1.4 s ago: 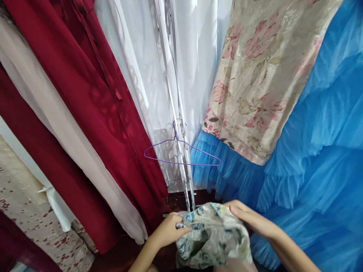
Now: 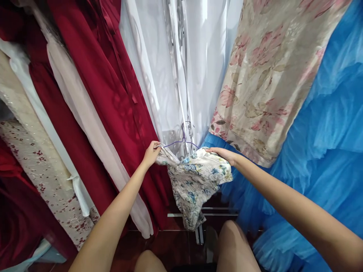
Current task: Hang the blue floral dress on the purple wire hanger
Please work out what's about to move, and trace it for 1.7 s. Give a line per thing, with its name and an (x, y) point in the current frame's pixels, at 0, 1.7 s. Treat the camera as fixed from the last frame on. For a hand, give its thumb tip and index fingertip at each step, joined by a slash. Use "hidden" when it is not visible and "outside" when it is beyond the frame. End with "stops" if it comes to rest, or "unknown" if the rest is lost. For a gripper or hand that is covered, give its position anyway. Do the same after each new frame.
blue floral dress: (194, 181) (189, 188)
purple wire hanger: (184, 145) (198, 139)
left hand: (159, 148)/(160, 144) (165, 188)/(173, 185)
right hand: (206, 151)/(204, 155) (221, 161)/(222, 141)

